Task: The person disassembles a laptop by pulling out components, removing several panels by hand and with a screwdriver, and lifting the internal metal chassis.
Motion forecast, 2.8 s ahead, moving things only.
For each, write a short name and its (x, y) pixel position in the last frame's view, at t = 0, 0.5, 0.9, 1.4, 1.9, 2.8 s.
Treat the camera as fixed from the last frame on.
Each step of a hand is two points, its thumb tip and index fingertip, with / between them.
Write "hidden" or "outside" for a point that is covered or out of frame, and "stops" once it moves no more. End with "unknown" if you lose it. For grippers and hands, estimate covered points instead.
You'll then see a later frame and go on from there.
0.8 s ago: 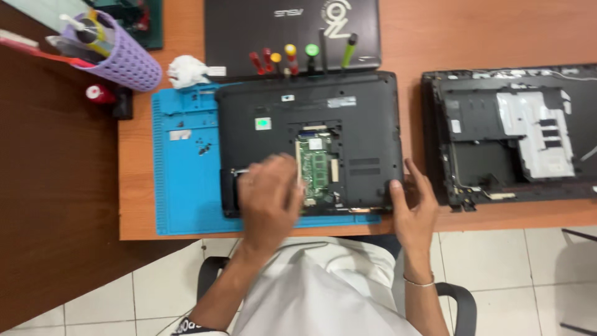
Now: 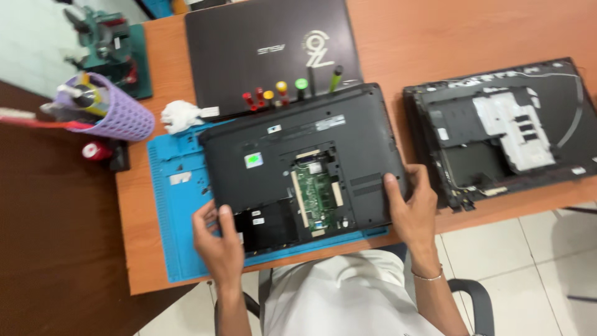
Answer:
black laptop bottom cover: (300, 170) (362, 172) (476, 161) outside outside outside
left hand: (224, 209)/(215, 203) (254, 206)/(251, 207) (364, 183)/(360, 179) (460, 122)/(441, 101) (443, 73)/(433, 45) outside
right hand: (388, 174)/(399, 169) (485, 189)/(494, 177) (584, 175)/(581, 169) outside outside outside

